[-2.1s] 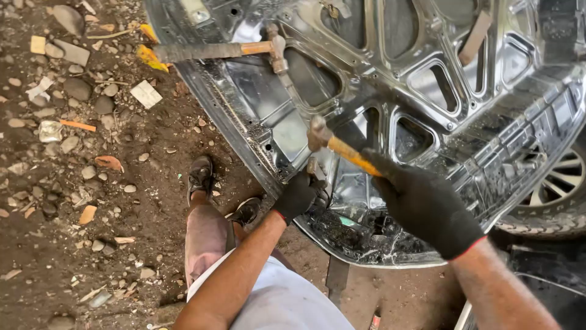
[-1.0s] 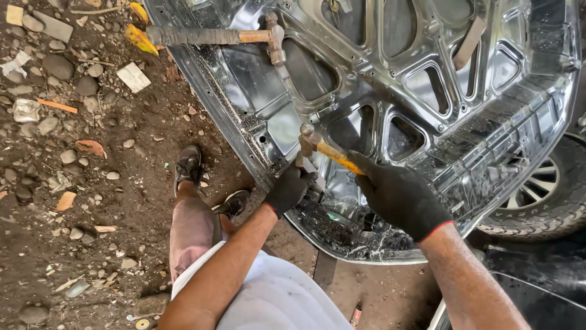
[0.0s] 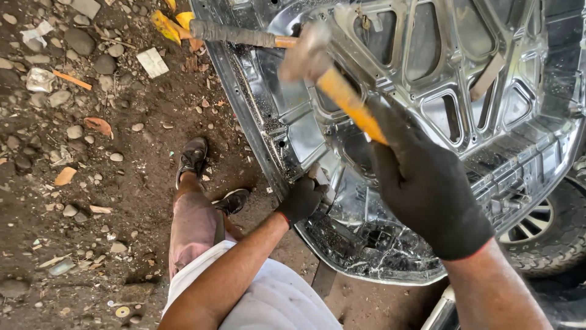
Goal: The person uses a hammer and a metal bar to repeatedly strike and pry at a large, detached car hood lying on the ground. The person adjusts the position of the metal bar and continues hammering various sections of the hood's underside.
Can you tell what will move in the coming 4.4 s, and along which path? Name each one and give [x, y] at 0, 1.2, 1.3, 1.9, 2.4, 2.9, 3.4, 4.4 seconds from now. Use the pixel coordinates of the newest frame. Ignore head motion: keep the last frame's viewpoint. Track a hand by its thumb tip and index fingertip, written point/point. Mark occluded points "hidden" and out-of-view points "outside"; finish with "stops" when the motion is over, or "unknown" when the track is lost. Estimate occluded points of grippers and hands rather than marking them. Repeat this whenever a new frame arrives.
yellow-handled ball-peen hammer: [346, 99] [331, 265] [328, 264] outside [363, 271] [403, 278] [343, 269] [301, 274]
short flat metal bar: [317, 175] [335, 187] [331, 197] [333, 206] [334, 198] [335, 192] [333, 207] [312, 225]
left hand: [327, 188]/[321, 163] [327, 199]/[329, 194] [322, 204]/[322, 200] [323, 212]/[325, 202] [325, 204]/[323, 195] [326, 201]/[320, 191] [325, 216]/[329, 210] [309, 228]/[310, 223]
right hand: [365, 153]/[359, 111] [323, 285]/[323, 276] [317, 282]/[318, 273] [396, 326]/[402, 317] [348, 281]/[351, 272] [378, 283]/[386, 273] [327, 280]/[325, 271] [282, 279]/[285, 272]

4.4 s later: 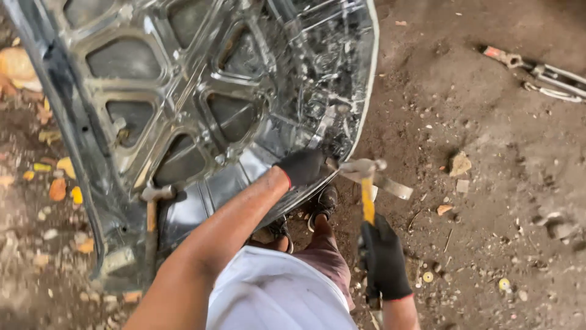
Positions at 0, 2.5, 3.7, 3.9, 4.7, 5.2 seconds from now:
yellow-handled ball-peen hammer: [368, 200] [376, 281] [357, 156] [324, 116] [307, 107] [311, 107]
short flat metal bar: [331, 164] [254, 123] [298, 164] hidden hidden hidden
left hand: [330, 171]/[330, 164] [262, 129]/[262, 121] [307, 175]/[297, 161] [295, 180]/[286, 154] [290, 167]/[288, 151] [293, 174]/[291, 155]
right hand: [363, 223]/[359, 216] [378, 297]/[380, 311] [365, 178]/[367, 151] [345, 130]/[328, 109] [335, 118]/[308, 101] [335, 112]/[313, 101]

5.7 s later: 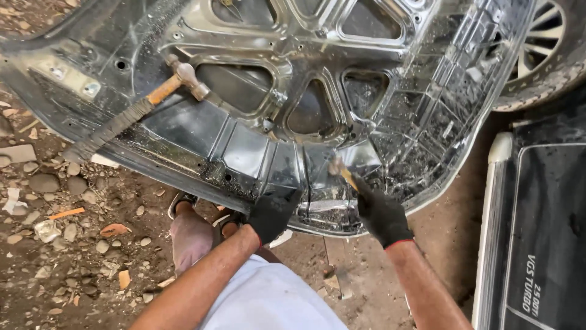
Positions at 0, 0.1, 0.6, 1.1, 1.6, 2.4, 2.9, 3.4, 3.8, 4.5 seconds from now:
yellow-handled ball-peen hammer: [348, 178] [359, 175] [338, 183] [342, 166] [337, 163] [340, 164] [342, 163] [336, 165] [333, 176] [336, 159]
left hand: [295, 203]/[301, 190] [297, 199]/[297, 196] [298, 201]/[296, 197] [286, 212]/[298, 194] [291, 208]/[302, 195] [292, 208]/[298, 197] [284, 210]/[297, 192] stops
right hand: [361, 199]/[354, 177] [366, 195]/[363, 172] [352, 201]/[343, 179] [347, 185]/[350, 162] [341, 178]/[342, 160] [345, 181]/[346, 162] [347, 182]/[347, 163] [339, 183]/[341, 162] [341, 196]/[343, 175] [340, 176]/[341, 157]

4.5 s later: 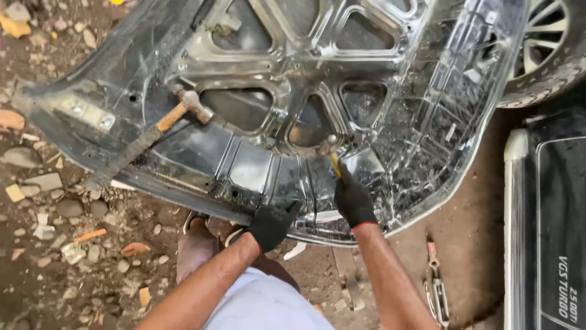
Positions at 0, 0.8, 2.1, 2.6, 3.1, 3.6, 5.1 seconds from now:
yellow-handled ball-peen hammer: [335, 164] [341, 186] [338, 173] [341, 176] [339, 176] [338, 166] [374, 133]
left hand: [288, 217]/[300, 200] [276, 216]/[284, 188] [265, 212]/[274, 184] [264, 211]/[273, 184] [266, 213]/[277, 185] [265, 211]/[278, 185] [322, 196]/[305, 165]
right hand: [339, 180]/[340, 162] [346, 206]/[348, 188] [343, 194]/[345, 171] [347, 198]/[346, 177] [346, 197]/[345, 178] [342, 184]/[343, 165] [384, 151]/[379, 130]

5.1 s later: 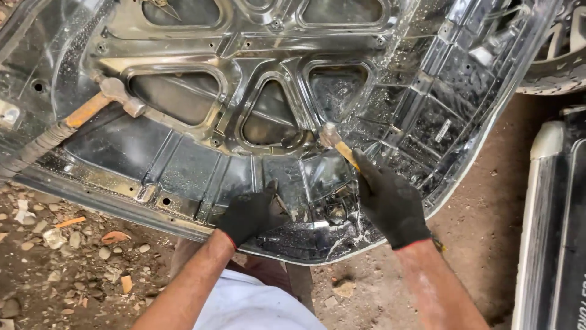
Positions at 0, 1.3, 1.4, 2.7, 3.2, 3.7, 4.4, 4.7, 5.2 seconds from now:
yellow-handled ball-peen hammer: [348, 155] [360, 175] [358, 181] [353, 187] [351, 187] [348, 181] [344, 181] [354, 178] [354, 169]
short flat metal bar: [280, 204] [284, 200] [282, 200] [285, 199] [280, 197] [273, 196] [275, 198] [272, 196] [270, 195]
left hand: [285, 220]/[273, 180] [288, 220]/[276, 181] [287, 220]/[277, 183] [288, 213]/[278, 181] [288, 214]/[275, 179] [278, 213]/[273, 191] stops
right hand: [359, 178]/[355, 152] [377, 198]/[369, 174] [378, 202]/[368, 179] [371, 209]/[361, 181] [371, 209]/[360, 183] [364, 202]/[355, 174] [359, 194]/[348, 175] [371, 193]/[358, 174] [371, 187]/[359, 161]

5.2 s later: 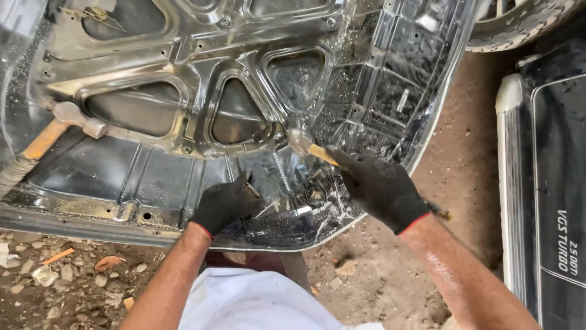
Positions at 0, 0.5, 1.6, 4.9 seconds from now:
yellow-handled ball-peen hammer: [325, 156] [311, 165] [361, 199] hidden
short flat metal bar: [251, 190] [255, 185] [255, 189] [224, 233]
left hand: [261, 204]/[248, 170] [262, 199]/[249, 169] [264, 205]/[251, 171] [244, 236]/[238, 228]
right hand: [343, 172]/[329, 147] [326, 179]/[314, 159] [357, 212]/[363, 217] unknown

